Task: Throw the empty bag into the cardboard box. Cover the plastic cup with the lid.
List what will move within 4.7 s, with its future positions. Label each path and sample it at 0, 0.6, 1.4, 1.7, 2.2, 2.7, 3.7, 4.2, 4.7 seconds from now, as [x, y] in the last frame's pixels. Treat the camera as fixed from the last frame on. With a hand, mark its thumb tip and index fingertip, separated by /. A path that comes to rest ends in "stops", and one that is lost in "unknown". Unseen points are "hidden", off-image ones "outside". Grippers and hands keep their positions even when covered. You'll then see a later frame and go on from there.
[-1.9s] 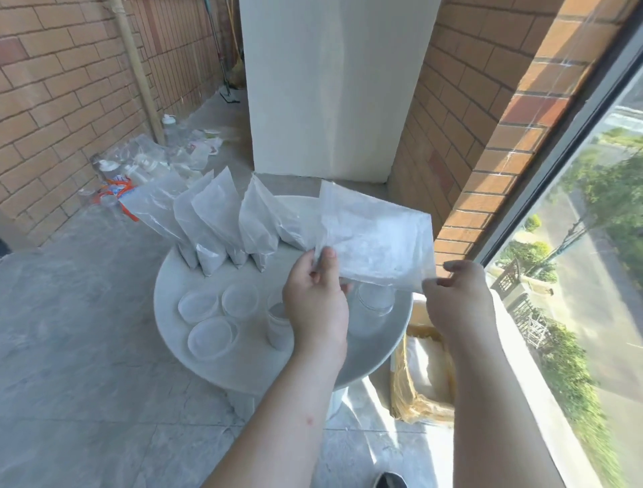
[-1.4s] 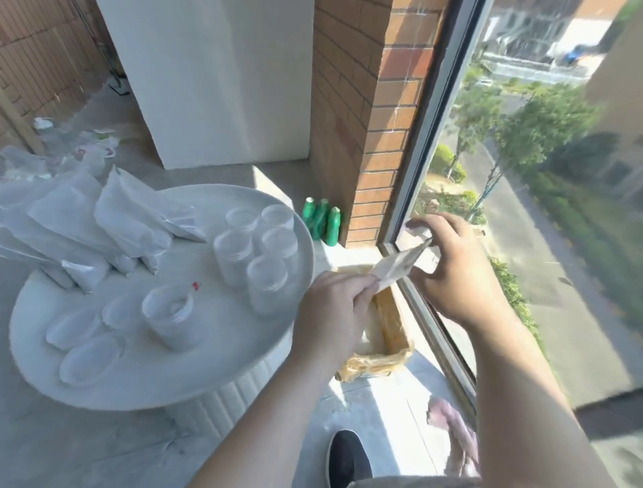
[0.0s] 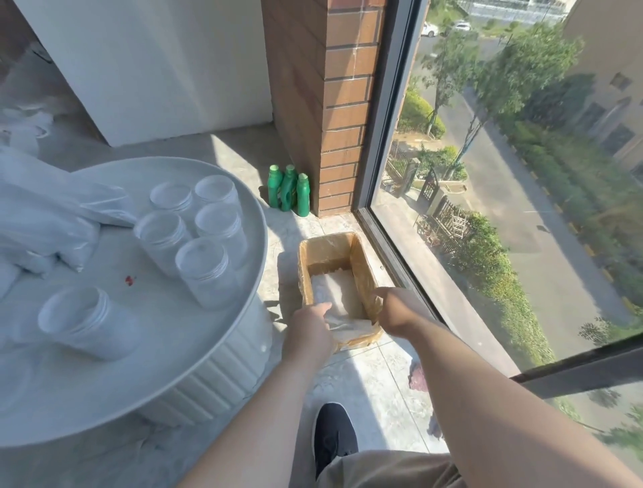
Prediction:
empty translucent plastic bag: [350, 326] [331, 339] stops
clear plastic cup with powder: [88, 322] [88, 322] [80, 323] [76, 321] [6, 299] outside outside outside outside
clear round plastic lid: [8, 382] [8, 382] hidden hidden outside outside outside outside outside
left hand: [317, 326]/[327, 298] [262, 272]/[274, 248] [32, 363]/outside outside outside outside outside outside outside
right hand: [389, 310]/[371, 302] [319, 237]/[297, 234] [55, 364]/[88, 284] [60, 368]/[74, 311] [3, 345]/outside outside [6, 348]/[11, 293] [9, 340]/[11, 290] [6, 340]/[12, 289]

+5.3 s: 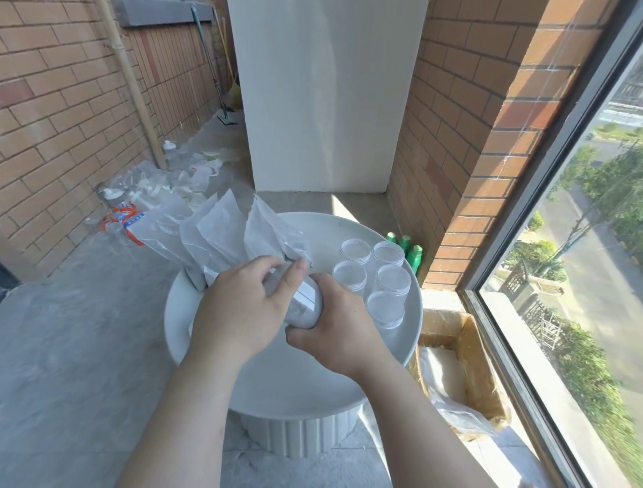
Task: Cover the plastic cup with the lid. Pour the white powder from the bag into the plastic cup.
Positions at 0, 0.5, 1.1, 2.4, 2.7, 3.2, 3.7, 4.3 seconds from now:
clear plastic cup with powder: [303, 304] [307, 298] [420, 257] [381, 304] [375, 298] stops
clear round plastic lid: [288, 284] [292, 280] [431, 228] [390, 286] stops
translucent bag of white powder: [292, 236] [292, 236] [292, 236] [292, 236] [292, 236] [292, 236] [292, 236] [270, 220]
left hand: [302, 263]/[291, 266] [308, 260]/[302, 248] [284, 285]/[279, 275] [269, 328]/[291, 283] [256, 332]/[278, 293] [233, 336]/[255, 290] [229, 331]/[252, 291] [208, 308]/[227, 272]
right hand: [289, 331]/[299, 299] [292, 325]/[304, 293] [393, 261]/[406, 247] [365, 303]/[394, 271] [365, 271]/[389, 240] [338, 269]/[314, 286] [331, 266]/[316, 280] [262, 227]/[273, 226]

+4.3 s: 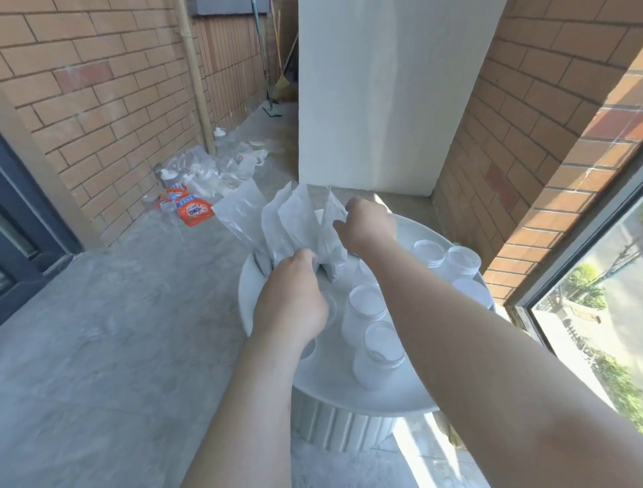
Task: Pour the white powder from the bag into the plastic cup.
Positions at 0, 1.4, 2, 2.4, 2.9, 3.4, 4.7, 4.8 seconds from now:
translucent bag of white powder: [340, 213] [444, 304] [429, 324] [423, 329] [426, 332] stops
left hand: [299, 293]/[316, 260] [360, 294]/[369, 275] [391, 274]/[391, 273] [433, 286]/[425, 288] [427, 288]/[431, 290] [433, 303]/[427, 286] [423, 296]/[424, 277] [422, 297]/[424, 277]
right hand: [341, 219]/[350, 219] [491, 274]/[481, 291] [458, 313]/[466, 328] [430, 333]/[452, 358] [435, 309]/[442, 323] [440, 313]/[443, 328] [429, 310]/[437, 328] [431, 309]/[438, 329]

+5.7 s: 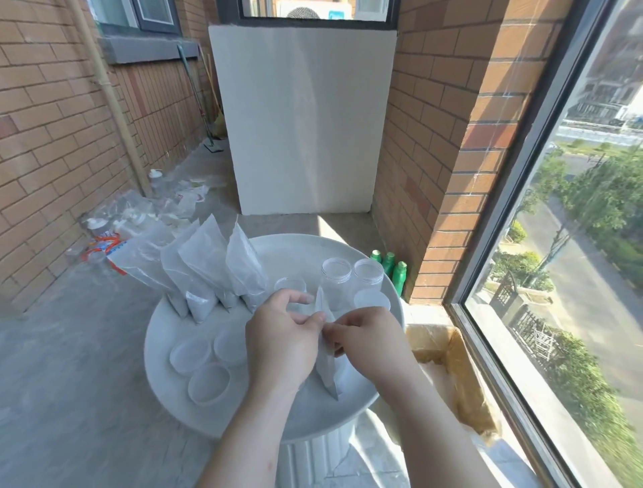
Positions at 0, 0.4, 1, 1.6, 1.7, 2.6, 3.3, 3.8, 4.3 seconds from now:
translucent bag of white powder: [328, 350] [321, 345] [325, 346] [326, 338] [334, 342] [336, 344] [356, 312] [356, 295] [352, 308]
left hand: [321, 311]/[313, 299] [312, 303]/[292, 288] [310, 310]/[285, 303] [294, 295]/[287, 290] [329, 298]/[329, 294] [338, 283]/[333, 293] [346, 289]/[356, 296] [238, 298]/[249, 275] [362, 384]/[369, 342]
right hand: [328, 328]/[332, 349] [326, 315]/[331, 334] [338, 313]/[337, 329] [362, 304]/[362, 316] [365, 300]/[365, 317] [372, 300]/[363, 347] [340, 308]/[311, 335] [406, 292]/[364, 298] [443, 291]/[404, 303]

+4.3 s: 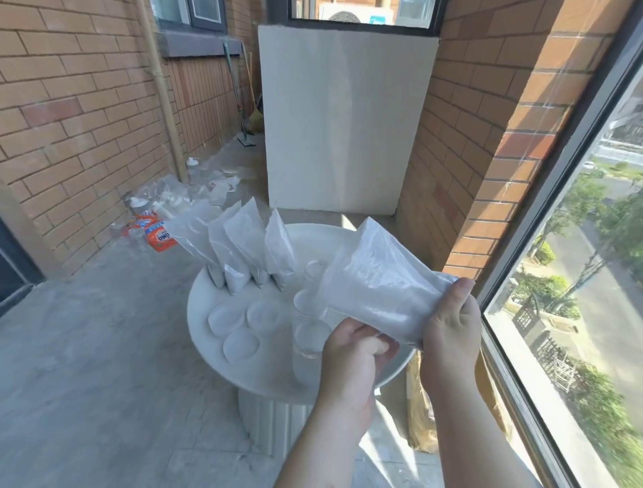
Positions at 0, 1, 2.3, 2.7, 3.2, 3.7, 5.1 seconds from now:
translucent bag of white powder: [383, 285] [375, 305] [363, 309] stops
left hand: [387, 351]/[396, 315] [394, 355]/[399, 324] stops
right hand: [470, 275]/[431, 287] [432, 283]/[434, 281] [414, 284]/[423, 280] [416, 286]/[421, 280] [416, 287]/[420, 284] [438, 281]/[422, 283] [430, 272]/[418, 282]

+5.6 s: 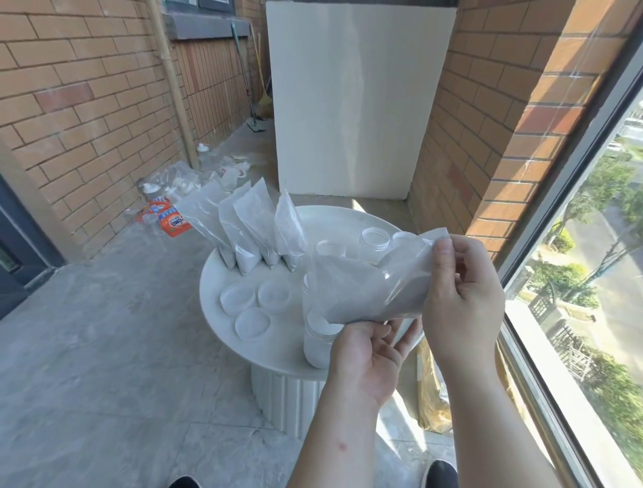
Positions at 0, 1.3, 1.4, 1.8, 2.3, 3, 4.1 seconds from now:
left hand: [394, 338]/[392, 297] [407, 337]/[408, 293] [408, 336]/[409, 292] [409, 336]/[407, 292] [412, 336]/[410, 297] [418, 328]/[414, 290] [396, 337]/[389, 296]
right hand: [444, 241]/[429, 252] [432, 231]/[416, 238] [434, 231]/[420, 239] [443, 232]/[428, 240] [433, 237]/[419, 247] [433, 255]/[421, 263] [430, 248]/[419, 257]

